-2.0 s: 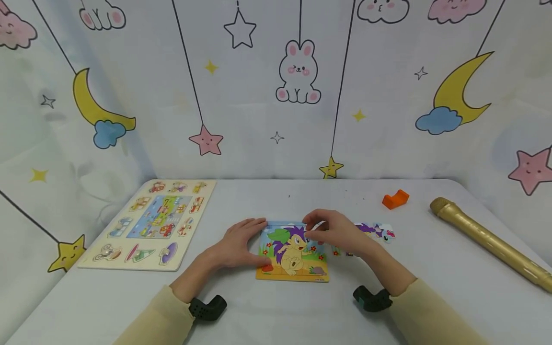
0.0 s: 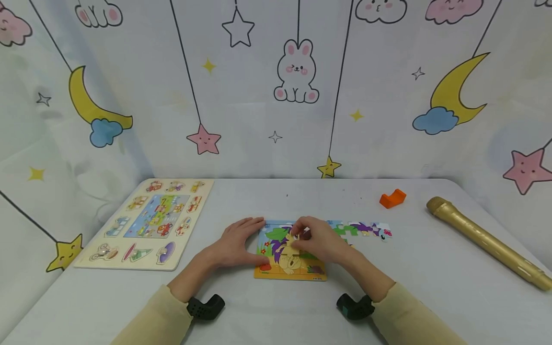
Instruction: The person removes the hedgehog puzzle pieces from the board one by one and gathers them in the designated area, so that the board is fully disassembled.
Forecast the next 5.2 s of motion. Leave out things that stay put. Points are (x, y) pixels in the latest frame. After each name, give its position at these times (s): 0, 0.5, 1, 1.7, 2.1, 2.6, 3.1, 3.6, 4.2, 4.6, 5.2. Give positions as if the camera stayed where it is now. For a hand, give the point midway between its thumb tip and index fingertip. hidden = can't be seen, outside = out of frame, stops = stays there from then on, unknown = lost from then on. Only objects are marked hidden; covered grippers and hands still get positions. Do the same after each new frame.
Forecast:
hedgehog torso puzzle piece: (291, 244) (291, 242) (293, 239) (350, 239) (366, 245) (368, 248) stops
right hand: (294, 241) (291, 237) (294, 232) (349, 224) (362, 232) (363, 236) (363, 239) (364, 240) (357, 230) (325, 225) (305, 244)

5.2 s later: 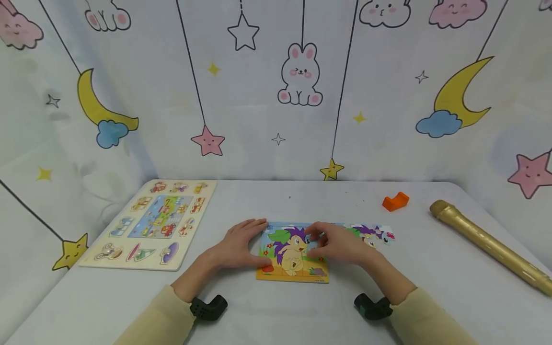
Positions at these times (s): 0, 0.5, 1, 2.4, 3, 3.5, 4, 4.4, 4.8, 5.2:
hedgehog snout and flower puzzle piece: (310, 247) (312, 248) (311, 246) (312, 241) (365, 235) (389, 250) stops
right hand: (308, 246) (307, 252) (308, 248) (316, 238) (366, 232) (389, 245) (391, 248) stops

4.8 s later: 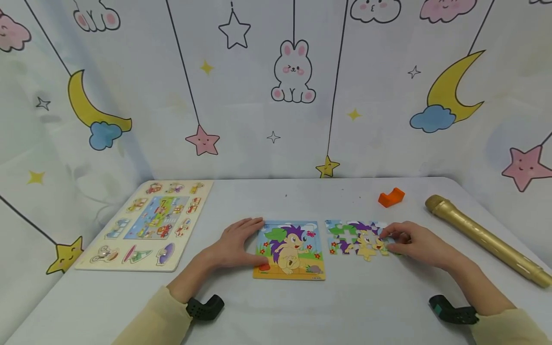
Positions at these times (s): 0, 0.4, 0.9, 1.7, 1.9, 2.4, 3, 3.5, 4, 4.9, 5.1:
red mushroom corner puzzle piece: (267, 265) (267, 265) (267, 265) (267, 265) (267, 265) (267, 265) (267, 265) (267, 265) (268, 263) (276, 254) (282, 249)
right hand: (386, 246) (385, 246) (384, 245) (350, 227) (320, 228) (277, 246) (271, 257) (269, 262) (269, 260) (278, 242) (284, 238)

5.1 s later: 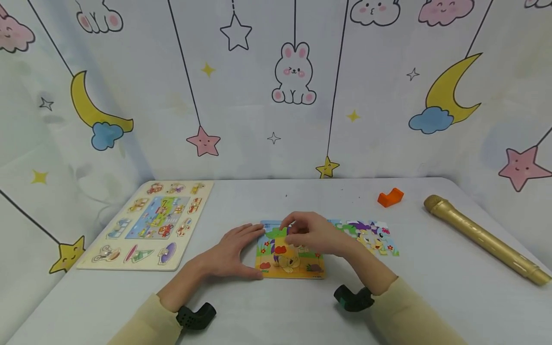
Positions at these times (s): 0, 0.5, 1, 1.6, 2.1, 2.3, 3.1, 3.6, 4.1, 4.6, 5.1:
red mushroom corner puzzle piece: (283, 248) (323, 260) (344, 267) stops
right hand: (285, 237) (322, 248) (343, 259) (342, 259) (342, 250) (336, 247) (290, 254) (293, 263) (294, 265) (293, 260) (298, 253)

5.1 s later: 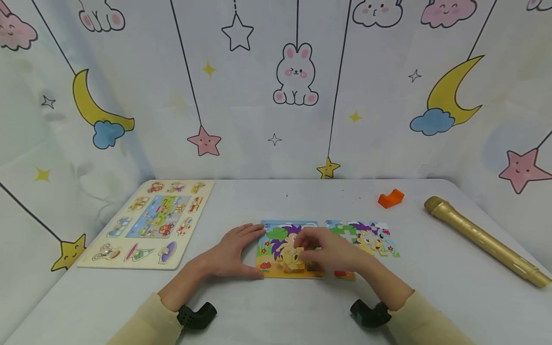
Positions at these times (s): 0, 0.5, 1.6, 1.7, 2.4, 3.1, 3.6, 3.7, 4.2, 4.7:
hedgehog belly and feet puzzle piece: (293, 258) (314, 256) (370, 267) stops
right hand: (298, 254) (320, 247) (376, 262) (376, 263) (375, 265) (375, 263) (378, 260) (378, 258) (346, 240) (307, 249)

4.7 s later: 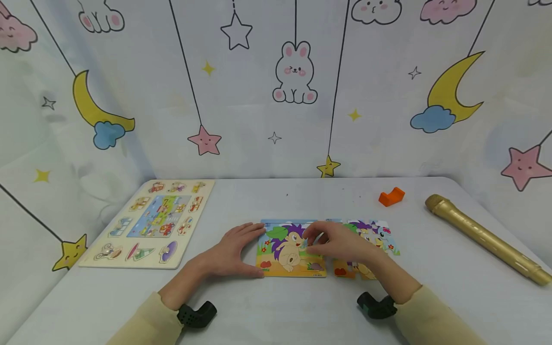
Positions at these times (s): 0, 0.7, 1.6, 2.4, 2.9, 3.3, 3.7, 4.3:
purple bug corner puzzle piece: (314, 265) (313, 262) (312, 258) (346, 252) (391, 264) (397, 268) stops
right hand: (307, 247) (307, 260) (308, 256) (340, 246) (386, 256) (394, 261) (394, 261) (393, 256)

